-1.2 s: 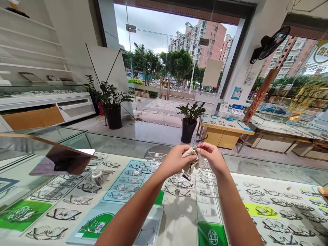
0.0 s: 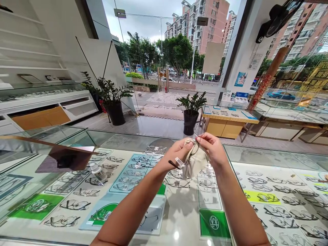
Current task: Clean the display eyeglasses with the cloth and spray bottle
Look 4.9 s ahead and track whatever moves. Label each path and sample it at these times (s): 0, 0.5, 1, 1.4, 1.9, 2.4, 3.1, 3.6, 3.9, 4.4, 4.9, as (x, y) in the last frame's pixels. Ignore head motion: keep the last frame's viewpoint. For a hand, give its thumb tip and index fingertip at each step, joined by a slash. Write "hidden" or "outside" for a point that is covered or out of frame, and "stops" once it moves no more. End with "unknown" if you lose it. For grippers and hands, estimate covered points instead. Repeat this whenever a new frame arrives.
thin-framed eyeglasses with black temple tips: (191, 148) (194, 146) (188, 150) (185, 152) (186, 154) (184, 155) (186, 153) (186, 153) (186, 153) (184, 152) (193, 153)
beige cleaning cloth: (195, 160) (185, 148) (184, 146) (181, 152) (183, 152) (183, 150) (185, 148) (184, 148) (185, 145) (182, 146) (182, 147)
left hand: (197, 144)/(194, 149) (188, 136)/(190, 140) (184, 136)/(187, 141) (187, 142)/(188, 143) (190, 147)/(189, 145) (193, 143)/(190, 145) (190, 137)/(190, 142) (191, 139)/(190, 139) (186, 134)/(188, 140) (185, 132)/(184, 141) (180, 133)/(181, 141)
right hand: (197, 139)/(199, 140) (200, 138)/(200, 140) (190, 145)/(191, 148) (189, 148)/(191, 151) (189, 150)/(192, 154) (189, 149)/(195, 152) (188, 147)/(192, 149) (188, 146)/(192, 149) (188, 144)/(190, 145) (186, 146)/(185, 146) (195, 143)/(196, 147)

